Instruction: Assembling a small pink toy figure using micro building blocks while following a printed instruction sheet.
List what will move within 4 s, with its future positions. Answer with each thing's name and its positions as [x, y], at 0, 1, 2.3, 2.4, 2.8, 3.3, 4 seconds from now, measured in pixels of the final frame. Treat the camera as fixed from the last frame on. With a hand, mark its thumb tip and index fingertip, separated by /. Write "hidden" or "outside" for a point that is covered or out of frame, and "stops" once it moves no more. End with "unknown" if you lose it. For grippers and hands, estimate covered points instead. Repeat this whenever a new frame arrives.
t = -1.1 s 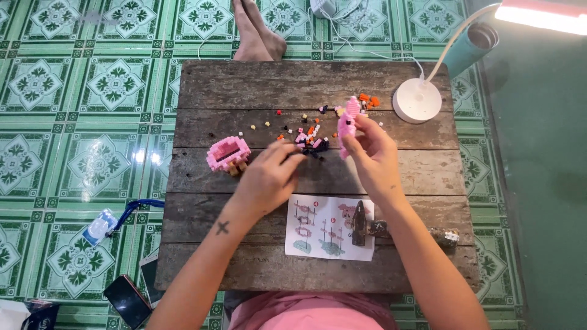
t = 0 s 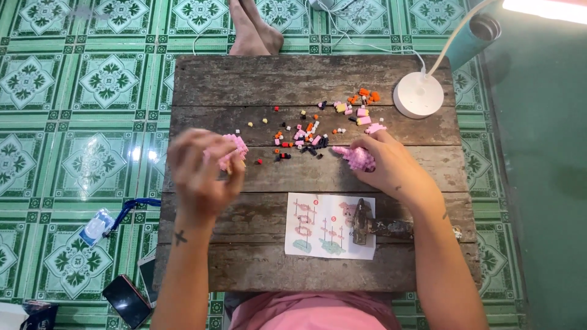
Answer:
hollow pink block body with tan feet: [233, 150] [312, 157] [316, 168] [316, 168] [316, 169] [318, 169] [338, 160]
flat pink block top section: [356, 159] [328, 153] [317, 156] stops
left hand: [237, 153]/[238, 147] [320, 172]/[312, 119] [309, 159]/[311, 149] [310, 160]/[311, 149] [311, 160]/[311, 149] [311, 158]/[312, 152] [321, 175]/[315, 155]
right hand: [357, 176]/[354, 151] [332, 166]/[325, 148] [335, 169]/[317, 156] [340, 168]/[316, 159] [340, 159]/[317, 151] [330, 156]/[323, 143] [329, 167]/[330, 139]

